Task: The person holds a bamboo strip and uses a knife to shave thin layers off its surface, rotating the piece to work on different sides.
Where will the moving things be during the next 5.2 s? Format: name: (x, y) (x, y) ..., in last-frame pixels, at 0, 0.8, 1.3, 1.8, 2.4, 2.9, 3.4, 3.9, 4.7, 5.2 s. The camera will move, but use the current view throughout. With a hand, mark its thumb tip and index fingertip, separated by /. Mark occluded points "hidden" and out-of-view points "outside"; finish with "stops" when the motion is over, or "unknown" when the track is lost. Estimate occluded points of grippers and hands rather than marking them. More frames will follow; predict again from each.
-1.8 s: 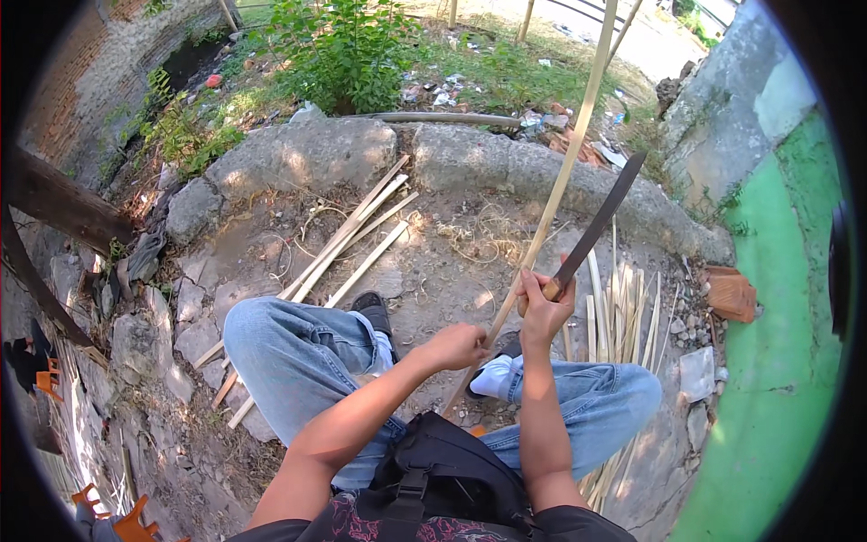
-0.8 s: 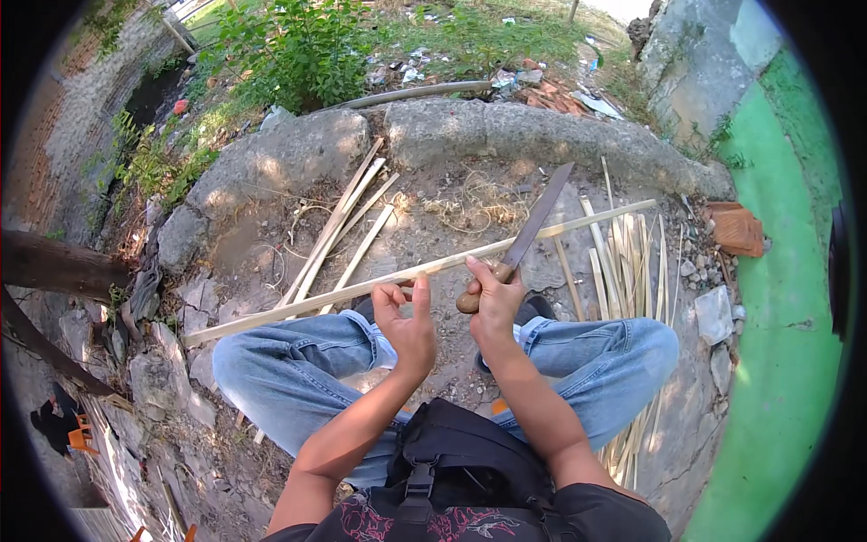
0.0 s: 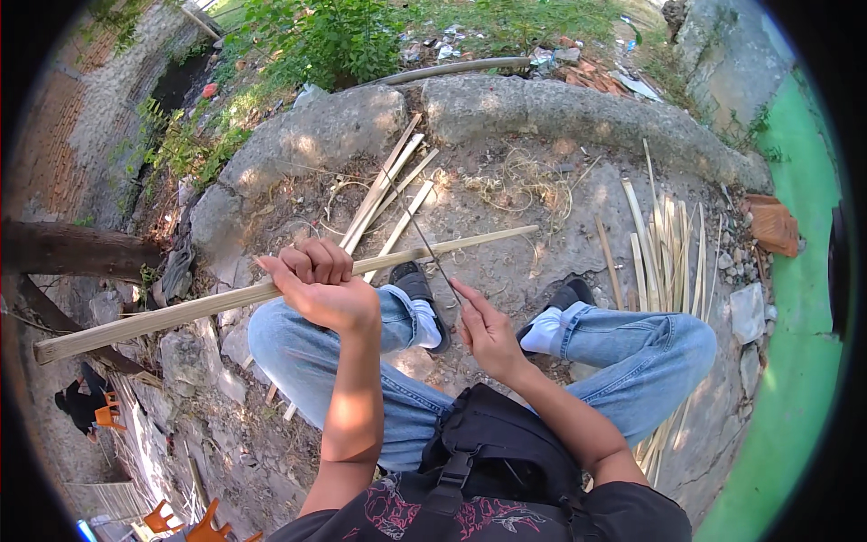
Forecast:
long knife with wooden handle: (433, 257) (478, 249) (486, 258) (441, 270) (518, 262) (474, 259) (516, 262) (508, 261) (718, 259) (673, 418)
narrow bamboo strip: (332, 272) (338, 268) (333, 270) (324, 269) (318, 267) (314, 265) (266, 280) (274, 270) hidden hidden
left hand: (261, 255)/(306, 274) (254, 245)/(293, 268) (228, 252)/(267, 275) (199, 294)/(258, 275) (194, 300)/(250, 273) (188, 298)/(249, 273) (165, 334)/(195, 300) (192, 292)/(191, 331) (249, 218)/(259, 207) (366, 208)/(359, 203)
right hand: (465, 303)/(457, 279) (495, 284)/(492, 271) (495, 285)/(492, 274) (474, 303)/(468, 289) (521, 281)/(522, 275) (496, 286)/(494, 277) (516, 270)/(520, 268) (504, 276)/(514, 267) (692, 313)/(705, 298) (653, 431)/(646, 447)

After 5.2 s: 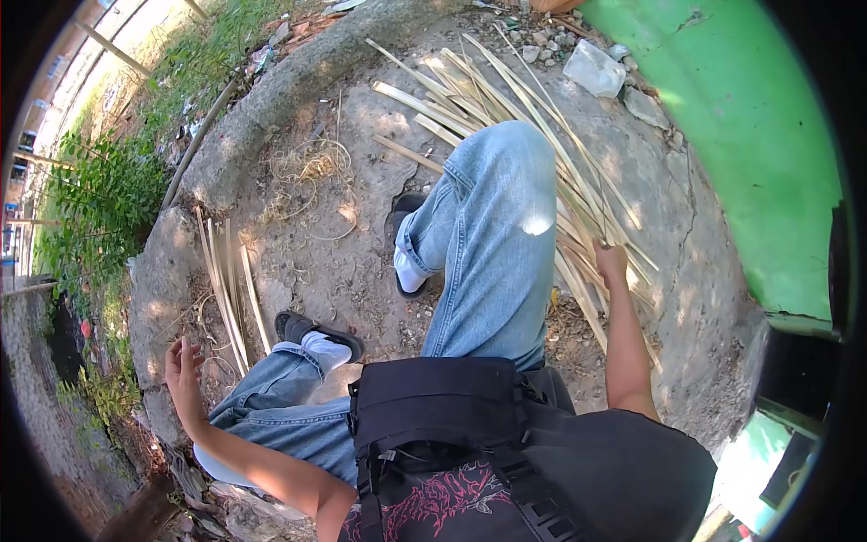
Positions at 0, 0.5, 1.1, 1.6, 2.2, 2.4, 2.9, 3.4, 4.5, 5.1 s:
long knife with wooden handle: (603, 210) (598, 218) (580, 187) (587, 100) (506, 8) (299, 23) (227, 227) (274, 160) (262, 212) (289, 223)
wide pale bamboo strip: hidden hidden (508, 174) (476, 88) (340, 51) (188, 154) (172, 364) (159, 374) (167, 378) (171, 404)
left hand: (180, 338)/(183, 335) (196, 306)/(199, 304) (180, 302)/(185, 294) (181, 303)/(183, 293) (161, 283)/(168, 270) (131, 299)/(158, 280) (135, 387)/(142, 382) (125, 411)/(140, 398) (121, 415)/(124, 383) (138, 413)/(157, 416)
right hand: (597, 236)/(605, 254) (587, 250)/(598, 251) (578, 239)/(597, 232) (622, 170)/(630, 152) (577, 95)/(591, 80) (407, 88)/(412, 64) (301, 268)/(298, 209) (304, 209)/(331, 193) (301, 261)/(303, 243) (316, 265)/(332, 247)

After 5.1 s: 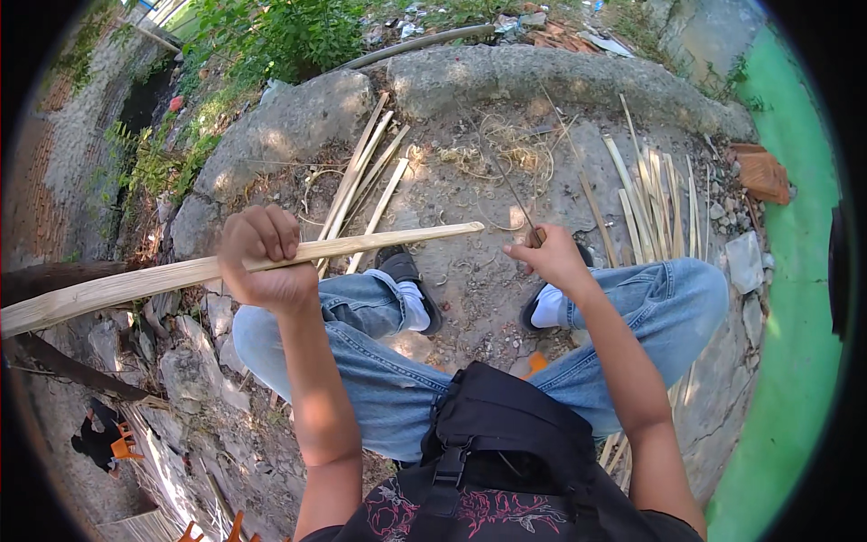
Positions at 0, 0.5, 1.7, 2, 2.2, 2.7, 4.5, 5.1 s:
long knife with wooden handle: (515, 194) (474, 208) (457, 222) (451, 233) (414, 237) (436, 235) (449, 232) (447, 224)
wide pale bamboo strip: (291, 253) (288, 248) (343, 251) (347, 256) (344, 256) (343, 254) (343, 258) (334, 244)
left hand: (236, 227)/(255, 249) (192, 226)/(221, 252) (175, 356)/(257, 283) (179, 368)/(255, 290) (179, 375)/(255, 290) (178, 365)/(252, 286) (171, 353)/(241, 273) (164, 330)/(231, 265)
right hand: (510, 246)/(530, 244) (479, 279)/(503, 280) (489, 261)/(498, 297) (476, 276)/(486, 307) (469, 283)/(482, 316) (469, 275)/(483, 313) (470, 268)/(488, 304) (468, 263)/(484, 299)

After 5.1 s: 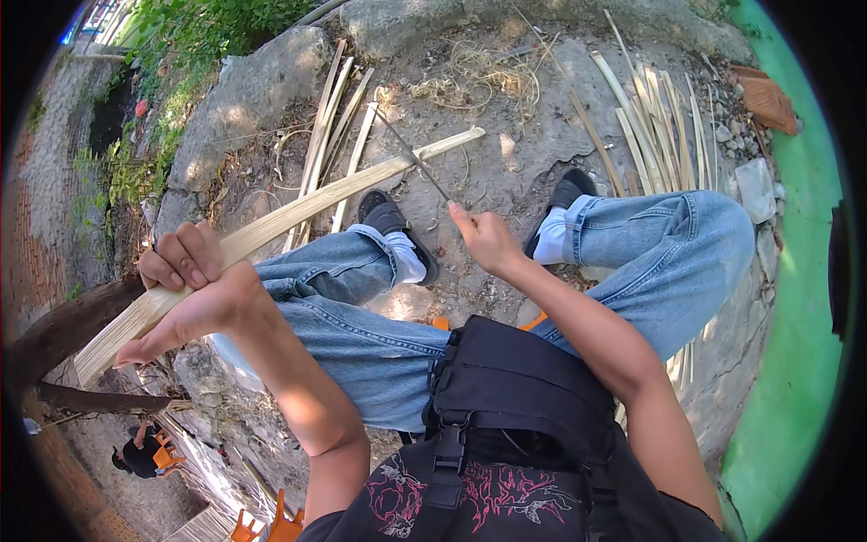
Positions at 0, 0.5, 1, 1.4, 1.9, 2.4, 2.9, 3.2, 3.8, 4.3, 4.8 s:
long knife with wooden handle: (421, 165) (427, 166) (379, 187) (375, 181) (441, 158) (383, 173) (444, 159) (444, 161) (384, 175) (460, 167) (464, 166)
wide pale bamboo strip: (275, 224) (275, 221) (269, 221) (272, 217) (270, 220) (269, 222) (270, 223) (268, 224) (257, 230) (265, 227) (259, 224)
right hand: (451, 206)/(476, 243) (454, 208)/(478, 241) (441, 216)/(469, 247) (440, 214)/(463, 242) (470, 189)/(490, 224) (443, 205)/(474, 232) (466, 188)/(490, 222) (466, 192)/(490, 226) (444, 202)/(473, 230) (470, 195)/(495, 224) (486, 188)/(506, 214)

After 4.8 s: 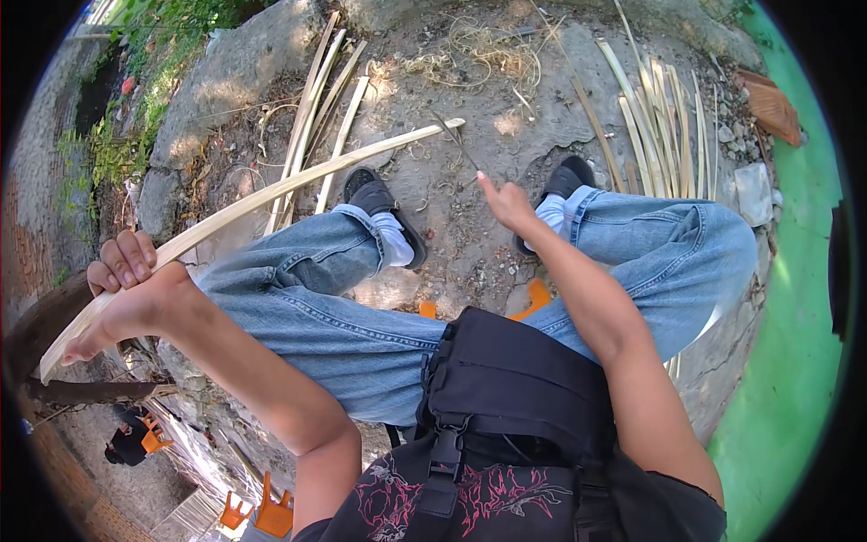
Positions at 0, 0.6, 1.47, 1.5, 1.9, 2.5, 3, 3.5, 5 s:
long knife with wooden handle: (459, 146) (426, 147) (375, 170) (373, 170) (361, 182) (415, 161) (362, 173) (442, 158) (417, 161)
wide pale bamboo strip: (237, 209) (220, 209) (211, 230) (212, 230) (221, 232) (231, 242) (252, 254) (262, 261) (235, 223)
left hand: (74, 369)/(113, 286) (72, 372)/(98, 267) (70, 291)/(125, 308) (71, 293)/(126, 310) (75, 302)/(131, 323) (117, 335)/(144, 337) (174, 406)/(152, 366) (196, 406)/(156, 368) (100, 271)/(128, 316)
right hand: (481, 171)/(501, 198) (455, 200)/(479, 197) (420, 234)/(463, 245) (421, 234)/(464, 245) (428, 239)/(446, 249) (458, 222)/(474, 231) (447, 242)/(465, 252) (474, 221)/(488, 230) (445, 220)/(458, 229)

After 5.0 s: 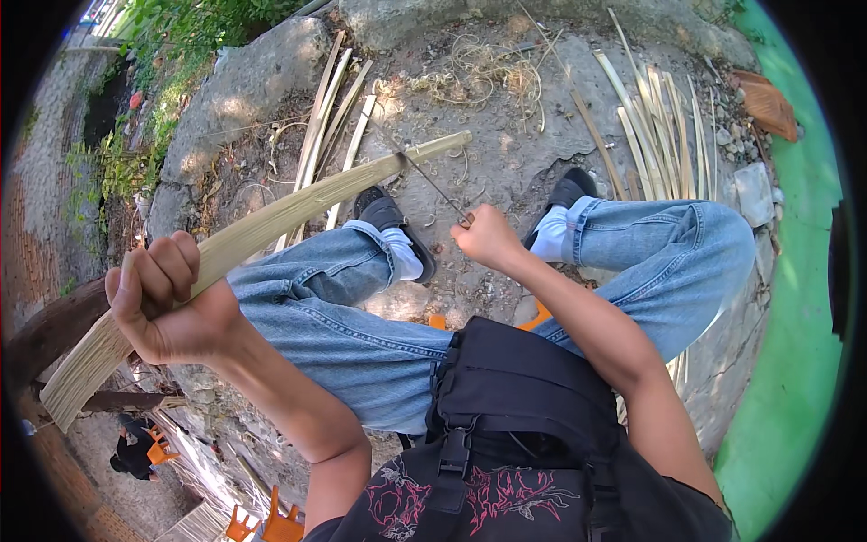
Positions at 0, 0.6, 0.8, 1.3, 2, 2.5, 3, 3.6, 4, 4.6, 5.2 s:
long knife with wooden handle: (423, 175) (360, 180) (410, 174) (379, 187) (435, 162) (437, 160) (432, 161) (423, 164) (401, 169) (412, 168) (365, 181)
left hand: (123, 270)/(148, 315) (122, 280)/(147, 323) (120, 260)/(145, 305) (116, 256)/(140, 299) (113, 256)/(137, 304) (114, 253)/(137, 302) (114, 252)/(140, 303) (116, 250)/(138, 295) (126, 246)/(141, 293) (121, 246)/(142, 291) (115, 246)/(138, 294)
right hand: (451, 231)/(463, 239) (432, 241)/(449, 249) (442, 221)/(457, 228) (431, 239)/(443, 242) (451, 218)/(462, 222) (458, 213)/(469, 218) (459, 217)/(470, 223) (445, 224)/(456, 230) (443, 215)/(453, 219) (445, 222)/(452, 222) (415, 238)/(425, 236)

